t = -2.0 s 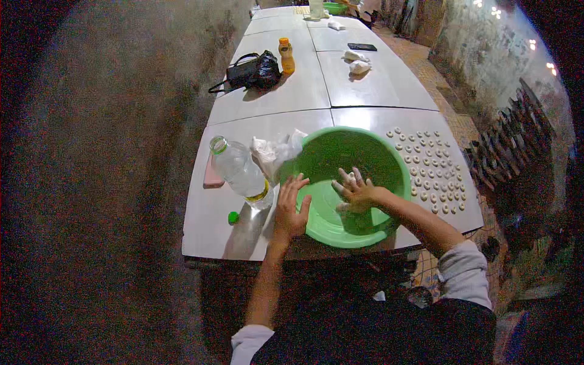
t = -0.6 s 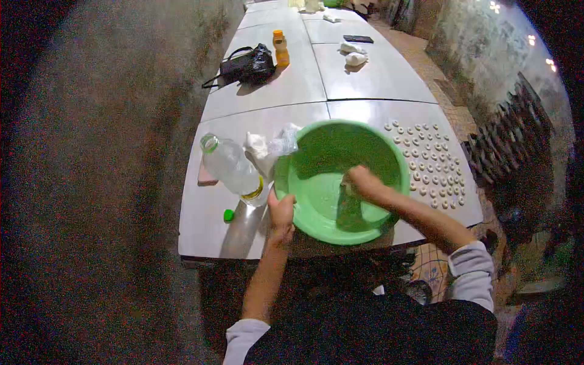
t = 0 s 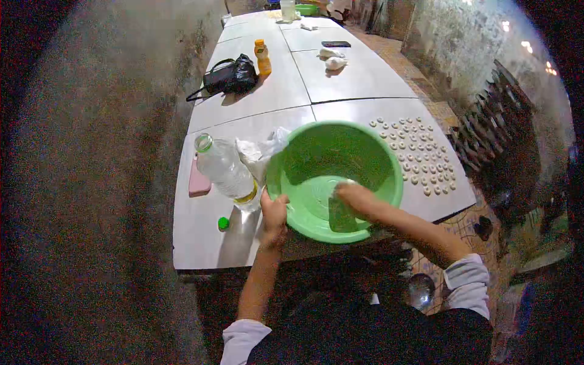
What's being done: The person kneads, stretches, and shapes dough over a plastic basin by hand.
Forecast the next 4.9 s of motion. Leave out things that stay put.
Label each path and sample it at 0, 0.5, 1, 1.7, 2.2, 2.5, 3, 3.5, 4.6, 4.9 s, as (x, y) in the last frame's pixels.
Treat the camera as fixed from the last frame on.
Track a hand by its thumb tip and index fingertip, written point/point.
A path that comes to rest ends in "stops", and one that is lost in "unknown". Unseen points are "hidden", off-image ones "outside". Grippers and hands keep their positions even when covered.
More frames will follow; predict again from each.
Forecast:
lump of pale dough: (339, 191) (347, 171) (348, 161) (312, 155) (345, 158) (336, 154) (338, 166) (344, 164) (343, 169) (352, 177)
left hand: (288, 194)/(280, 177) (285, 192)/(257, 177) (278, 202)/(245, 186) (304, 140)/(314, 140) (329, 153)/(334, 145) (340, 157)/(336, 144) (328, 154)/(335, 156) (354, 174)/(343, 153) (327, 156)/(334, 156) (349, 172)/(339, 159)
right hand: (338, 197)/(335, 194) (347, 167)/(349, 172) (345, 142)/(337, 145) (369, 136)/(354, 131) (343, 166)/(337, 142) (343, 163)/(348, 151) (350, 166)/(348, 153) (355, 164)/(353, 154) (362, 157)/(357, 156) (362, 168)/(356, 155)

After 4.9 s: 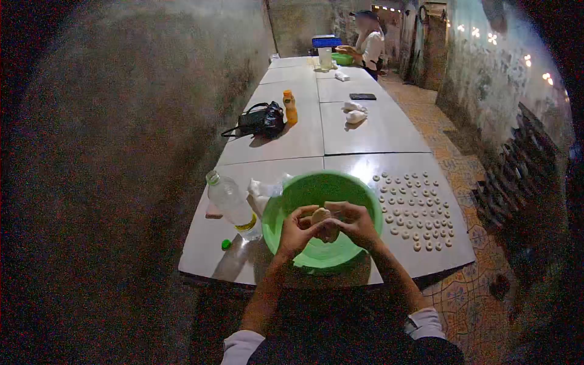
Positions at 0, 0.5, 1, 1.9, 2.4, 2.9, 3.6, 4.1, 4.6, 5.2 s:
lump of pale dough: (324, 222) (332, 214) (314, 216) hidden hidden (327, 201) (321, 205) (319, 216) (314, 217) (309, 217)
left hand: (321, 217)/(317, 206) (288, 200)/(307, 198) (287, 201)/(314, 195) unknown
right hand: (332, 215)/(330, 204) (338, 201)/(335, 197) (317, 174)/(325, 142) (297, 225)/(300, 190) (293, 209)/(293, 185) (329, 168)/(326, 177) (337, 201)/(337, 195) (324, 220)/(321, 211) (306, 218)/(308, 188) (317, 225)/(322, 200)

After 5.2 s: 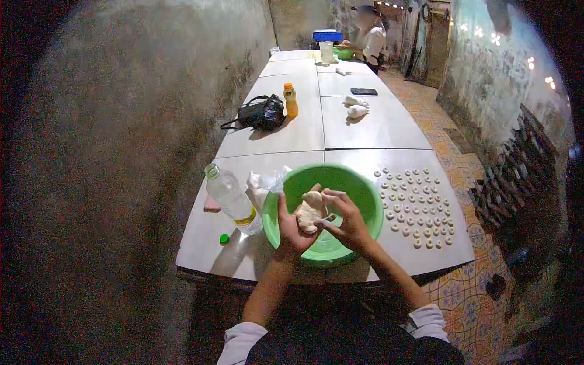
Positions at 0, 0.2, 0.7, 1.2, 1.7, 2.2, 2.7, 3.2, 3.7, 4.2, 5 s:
lump of pale dough: (310, 213) (316, 215) (322, 211) (318, 214) (307, 214) (306, 202) (307, 218) (313, 211) (304, 198) (336, 196) hidden
left hand: (281, 191)/(318, 185) (309, 195)/(322, 185) (318, 203)/(319, 194) (318, 215)/(316, 207) (292, 211)/(292, 205) (299, 203)/(304, 194) (302, 216)/(304, 209) (275, 203)/(279, 201) (295, 197)/(309, 197) (281, 194)/(311, 200) (291, 188)/(314, 186)
right hand: (319, 221)/(324, 195) (323, 217)/(328, 204) (326, 223)/(329, 192) (332, 217)/(331, 209) (339, 207)/(336, 200) (309, 227)/(304, 208) (314, 223)/(312, 207) (347, 206)/(346, 198) (313, 226)/(304, 208) (330, 188)/(331, 174) (290, 215)/(286, 195)

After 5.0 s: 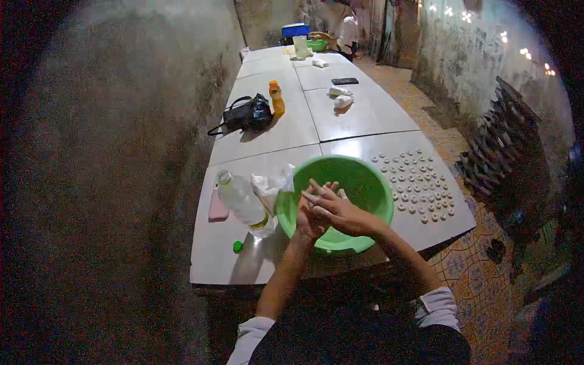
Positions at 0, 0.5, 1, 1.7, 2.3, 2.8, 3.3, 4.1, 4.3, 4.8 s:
left hand: (307, 184)/(329, 178) (316, 191)/(328, 182) (319, 192)/(330, 182) (306, 188)/(331, 174) (292, 192)/(327, 183) (302, 196)/(337, 190) (303, 190)/(344, 182) (299, 193)/(324, 169) (300, 190)/(330, 173) (297, 196)/(322, 184)
right hand: (316, 210)/(306, 191) (308, 183)/(315, 146) (299, 189)/(308, 149) (309, 208)/(312, 171) (315, 180)/(319, 155) (361, 161)/(336, 139) (405, 173)/(357, 132) (301, 222)/(309, 167) (313, 200)/(329, 140) (321, 190)/(324, 163)

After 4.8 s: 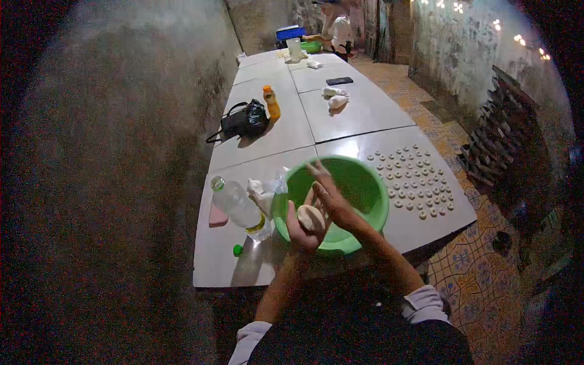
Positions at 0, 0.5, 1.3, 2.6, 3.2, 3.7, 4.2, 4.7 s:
lump of pale dough: (310, 218) (331, 201) (325, 203) (321, 198) (319, 213) (308, 235) (304, 200) (345, 202)
left hand: (288, 198)/(312, 185) (314, 196)/(323, 187) (305, 204)/(306, 199) (296, 214)/(296, 202) (288, 216)/(288, 198) (282, 218)/(286, 196) (283, 217)/(278, 194) (283, 216)/(275, 192)
right hand: (309, 191)/(311, 164) (338, 193)/(334, 190) (344, 197)/(341, 189) (318, 196)/(312, 188) (324, 205)/(325, 201) (307, 230)/(309, 228) (307, 205)/(303, 197) (352, 208)/(351, 207)

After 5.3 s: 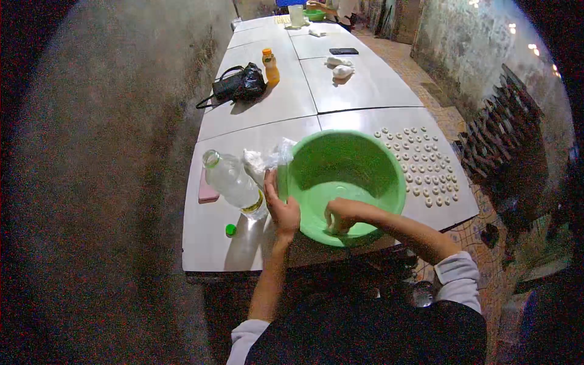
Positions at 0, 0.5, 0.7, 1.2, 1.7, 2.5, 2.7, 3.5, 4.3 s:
lump of pale dough: (332, 224) (338, 185) (341, 177) (363, 148) (331, 155) (346, 212) (324, 213) (328, 162) (338, 177)
left hand: (288, 194)/(272, 168) (287, 188)/(273, 168) (287, 188)/(273, 169) (285, 194)/(272, 171) (290, 192)/(275, 177) (289, 196)/(276, 175) (288, 192)/(268, 177) (334, 148)/(339, 157) (335, 170)/(335, 172)
right hand: (335, 231)/(335, 223) (331, 170)/(326, 178) (338, 158)/(330, 162) (368, 116)/(358, 135) (328, 158)/(325, 151) (346, 211)/(348, 206) (323, 208)/(323, 207) (375, 178)/(367, 175) (347, 177)/(345, 164)

